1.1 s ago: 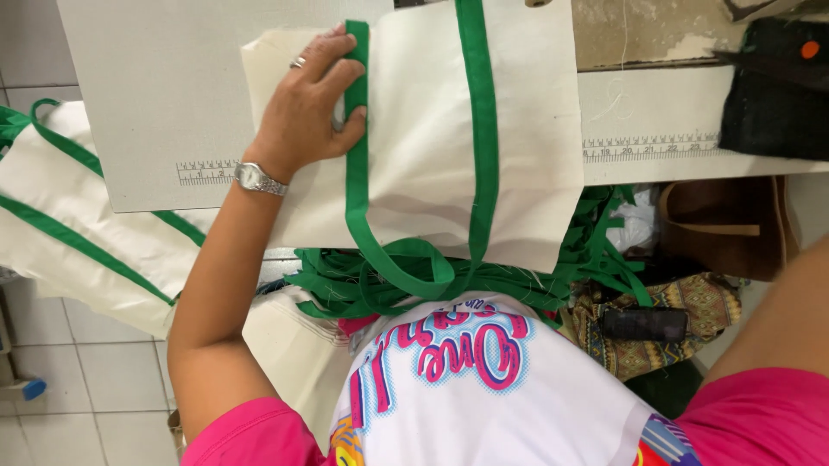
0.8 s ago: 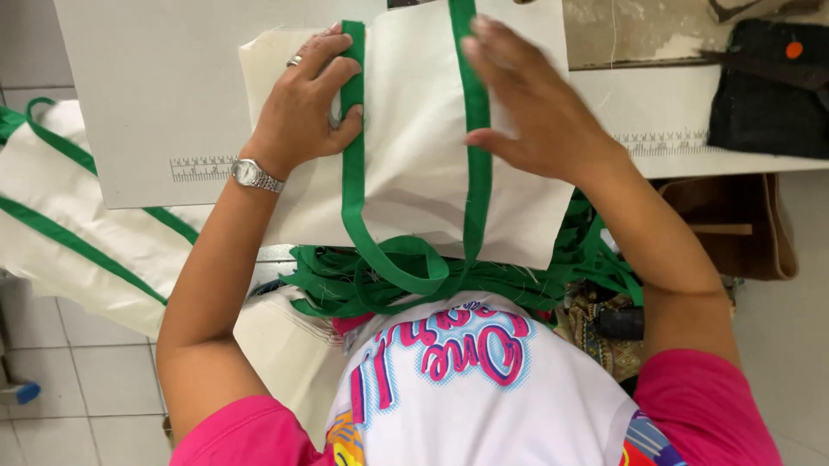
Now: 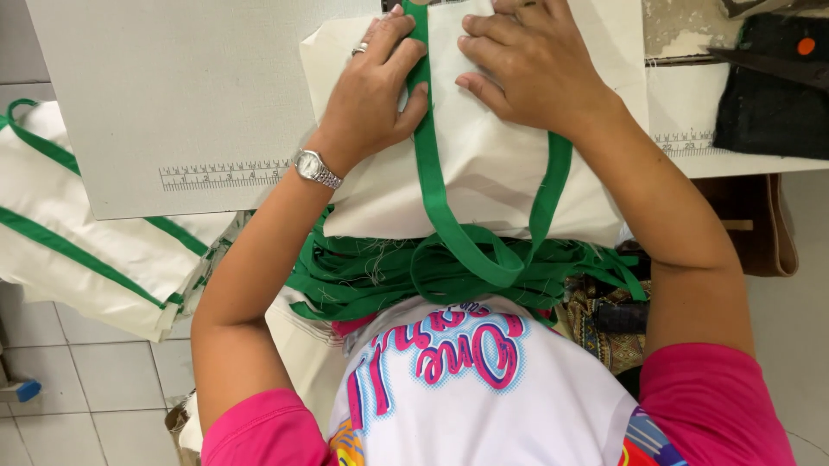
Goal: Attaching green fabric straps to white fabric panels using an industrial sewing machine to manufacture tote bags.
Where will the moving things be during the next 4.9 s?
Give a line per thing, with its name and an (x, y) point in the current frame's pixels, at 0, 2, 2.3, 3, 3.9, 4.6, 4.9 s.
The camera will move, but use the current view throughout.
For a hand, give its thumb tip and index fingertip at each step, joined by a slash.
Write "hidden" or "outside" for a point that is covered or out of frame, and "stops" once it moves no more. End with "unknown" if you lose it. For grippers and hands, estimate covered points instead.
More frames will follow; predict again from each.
white fabric panel with green handle: (477, 123) (506, 110) (511, 113) (502, 106) (505, 110) (500, 117) (514, 117)
green fabric strap: (499, 274) (520, 259) (527, 253) (538, 247) (537, 249) (556, 240) (556, 240)
large black scissors: (790, 67) hidden (786, 70) (643, 31) (609, 11) (624, 122) (559, 121)
left hand: (420, 83)/(421, 58) (462, 68)/(443, 39) (468, 69)/(480, 25) (510, 51)/(508, 38) (505, 57)/(513, 24) (414, 82)/(408, 55) (391, 60)/(390, 70)
right hand: (460, 79)/(469, 45) (828, 31)/(801, 66) (779, 90)/(795, 47) (578, 9)/(603, 3) outside/(546, 7) (535, 72)/(566, 61) (472, 104)/(507, 87)

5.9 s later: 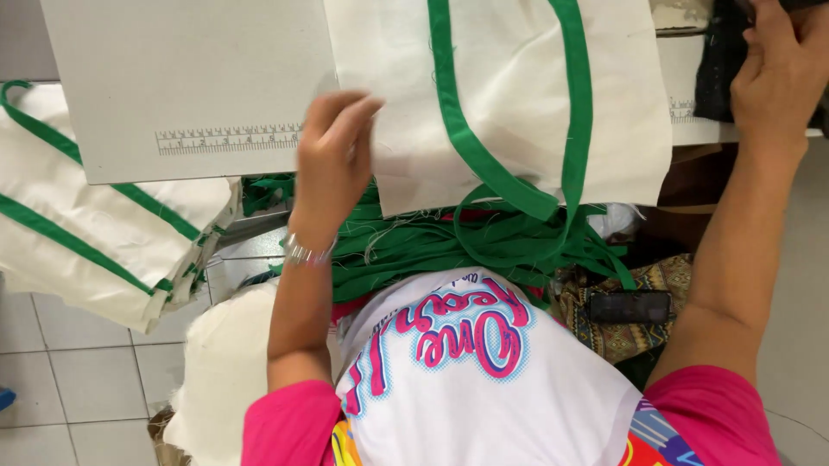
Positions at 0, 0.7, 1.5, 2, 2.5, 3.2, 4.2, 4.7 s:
white fabric panel with green handle: (503, 78) (503, 78) (503, 78) (503, 78) (503, 78) (503, 78) (500, 84) (494, 103)
green fabric strap: (541, 207) (541, 207) (541, 207) (541, 207) (548, 197) (556, 180) (556, 187) hidden
large black scissors: (619, 40) (788, 74) (565, 57) (575, 43) (578, 35) (566, 18) hidden hidden
left hand: (361, 114)/(372, 100) (410, 99)/(406, 106) (417, 65)/(421, 53) (425, 27)/(414, 30) (430, 24)/(418, 41) (421, 18)/(421, 17) (404, 91)/(397, 66) (403, 89)/(399, 61)
right hand: (770, 22)/outside (763, 27)/outside (467, 76)/(497, 68) (474, 45)/(505, 51) (475, 50)/(513, 47) (457, 30)/(501, 38) (728, 34)/(742, 16) unknown

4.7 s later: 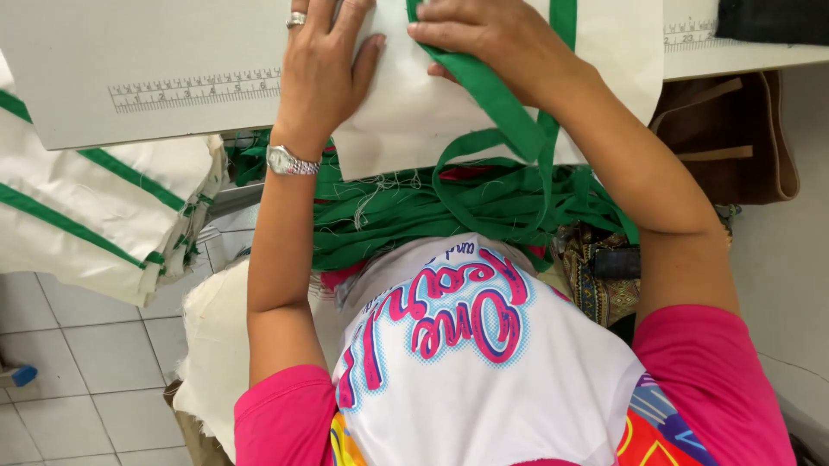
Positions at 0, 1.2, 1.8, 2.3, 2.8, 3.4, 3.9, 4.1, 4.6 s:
white fabric panel with green handle: (486, 45) (486, 48) (487, 10) outside outside outside outside outside outside
green fabric strap: hidden (496, 174) (486, 163) (480, 108) (461, 134) (463, 118) (460, 136) stops
left hand: (379, 32)/outside (416, 39)/(418, 24) (431, 40)/outside outside outside (444, 128)/(438, 124) (454, 172)/(457, 176) (409, 20)/(413, 14) (430, 38)/(420, 17)

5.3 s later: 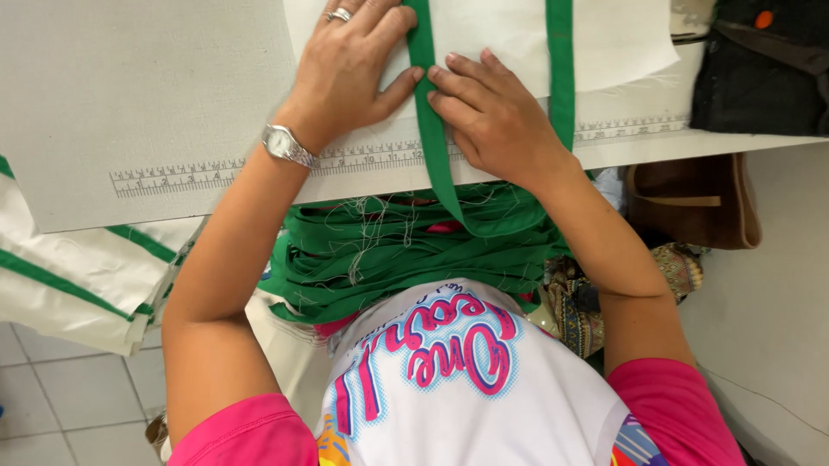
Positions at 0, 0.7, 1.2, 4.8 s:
white fabric panel with green handle: (486, 26) (484, 40) (481, 37) (251, 26)
green fabric strap: (486, 233) (483, 231) (492, 239) outside
left hand: (422, 65)/(409, 30) (399, 115)/(425, 91) (416, 118)/(434, 95) (397, 27)/(394, 8)
right hand: (444, 115)/(430, 98) (754, 5)/(748, 7) (593, 59)/(581, 56) outside/(805, 28)

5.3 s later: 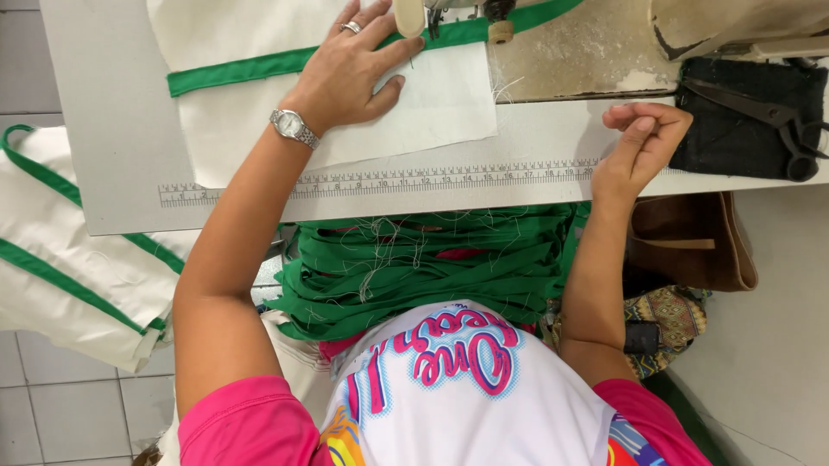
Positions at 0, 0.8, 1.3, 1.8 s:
white fabric panel with green handle: (317, 58) (319, 57) (388, 148) (374, 121)
green fabric strap: (466, 32) (263, 54) (448, 130) (439, 133)
left hand: (400, 77)/(418, 43) (396, 54)/(397, 20) (431, 166)/(430, 132) (434, 165)/(426, 109)

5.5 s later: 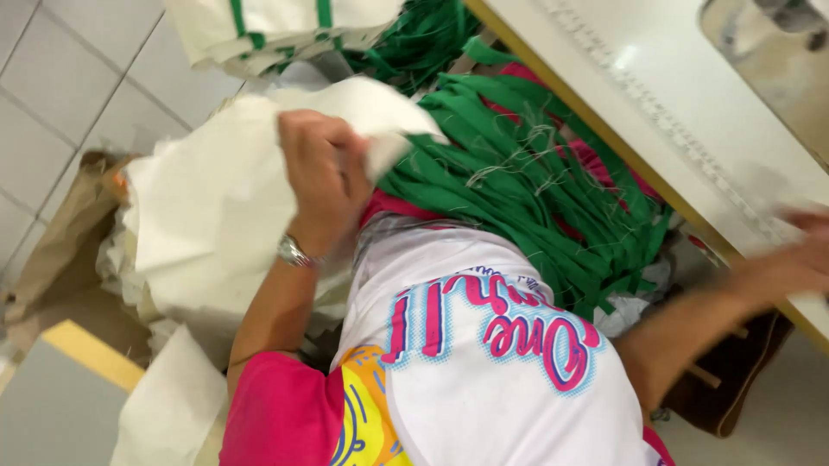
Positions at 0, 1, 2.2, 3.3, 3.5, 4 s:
plain white fabric panel: (278, 168) (700, 73) (622, 90) stops
green fabric strap: hidden hidden (530, 244) (573, 175) (596, 138) (587, 192)
right hand: outside/(800, 221) (789, 158)/outside (551, 253)/(560, 250) (704, 257)/(709, 252) (734, 249)/(718, 267) (601, 254)/(650, 185)

